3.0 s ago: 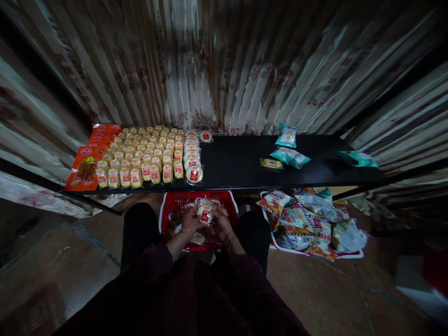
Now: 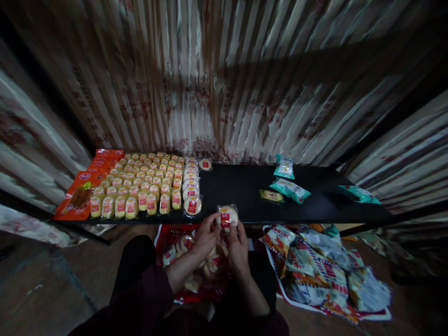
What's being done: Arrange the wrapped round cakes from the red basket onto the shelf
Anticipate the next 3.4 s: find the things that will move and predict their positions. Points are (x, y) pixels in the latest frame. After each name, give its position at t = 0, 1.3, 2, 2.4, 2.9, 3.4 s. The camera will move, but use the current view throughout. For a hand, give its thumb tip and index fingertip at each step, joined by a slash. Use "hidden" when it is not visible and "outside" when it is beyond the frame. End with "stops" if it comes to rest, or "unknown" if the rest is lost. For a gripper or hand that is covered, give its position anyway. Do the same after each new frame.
wrapped round cake with red label: (227, 217) (214, 171) (210, 165) (208, 166) stops
left hand: (219, 227)/(221, 215) (213, 180)/(213, 175) (211, 177)/(211, 169) (213, 178)/(214, 170) (215, 180)/(215, 171) unknown
right hand: (233, 223)/(230, 217) (219, 177)/(220, 176) (215, 170)/(216, 167) (213, 172)/(213, 168) (216, 165)/(214, 164) (216, 164)/(212, 164)

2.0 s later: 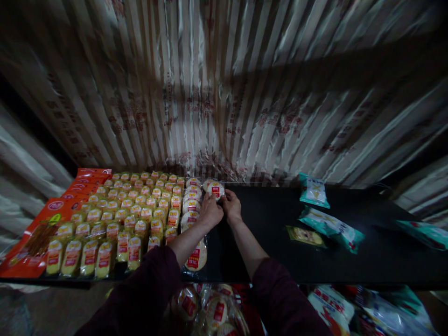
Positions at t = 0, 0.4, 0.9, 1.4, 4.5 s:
wrapped round cake with red label: (216, 190) (212, 192) (211, 193) (210, 193) (209, 203)
right hand: (222, 196)/(223, 191) (219, 198)/(220, 192) (222, 189)/(220, 187) (223, 188)/(218, 187) outside

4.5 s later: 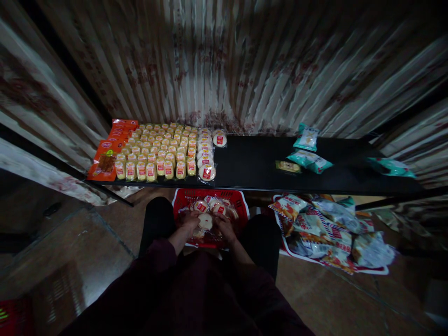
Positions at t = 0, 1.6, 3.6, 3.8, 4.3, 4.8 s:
wrapped round cake with red label: (204, 222) (218, 213) (223, 195) (224, 194) (236, 186) (236, 180)
left hand: (201, 223)/(202, 214) (213, 214)/(213, 208) (216, 193)/(225, 196) (217, 193)/(226, 196) (228, 192)/(231, 187) (227, 188)/(231, 179)
right hand: (213, 215)/(212, 215) (224, 208)/(219, 207) (232, 205)/(230, 196) (232, 204)/(231, 196) (233, 197)/(234, 186) (244, 183)/(238, 181)

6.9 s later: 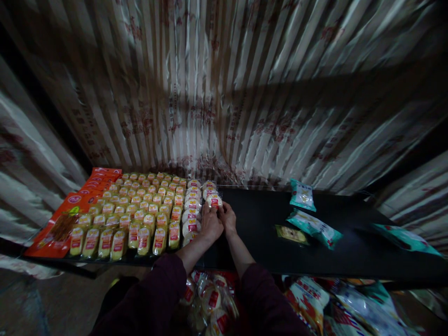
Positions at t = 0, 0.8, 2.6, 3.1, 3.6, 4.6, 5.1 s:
wrapped round cake with red label: hidden hidden outside outside (176, 319) (185, 329) (199, 317)
left hand: (217, 220)/(215, 206) (216, 221)/(218, 211) (174, 326)/(174, 317) outside unknown

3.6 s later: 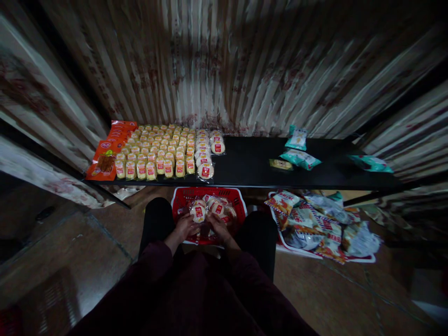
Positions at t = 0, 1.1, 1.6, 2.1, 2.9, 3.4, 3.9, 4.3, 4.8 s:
wrapped round cake with red label: (198, 213) (204, 216) (214, 208) (220, 201) (227, 193) (217, 192) (218, 194) (223, 195) (231, 194)
right hand: (208, 215)/(208, 213) (212, 214)/(213, 211) (223, 207)/(219, 207) (226, 203)/(223, 201) (232, 197)/(231, 191) (225, 201)/(222, 194) (228, 200)/(228, 192) (232, 200)/(227, 193) (239, 196)/(233, 190)

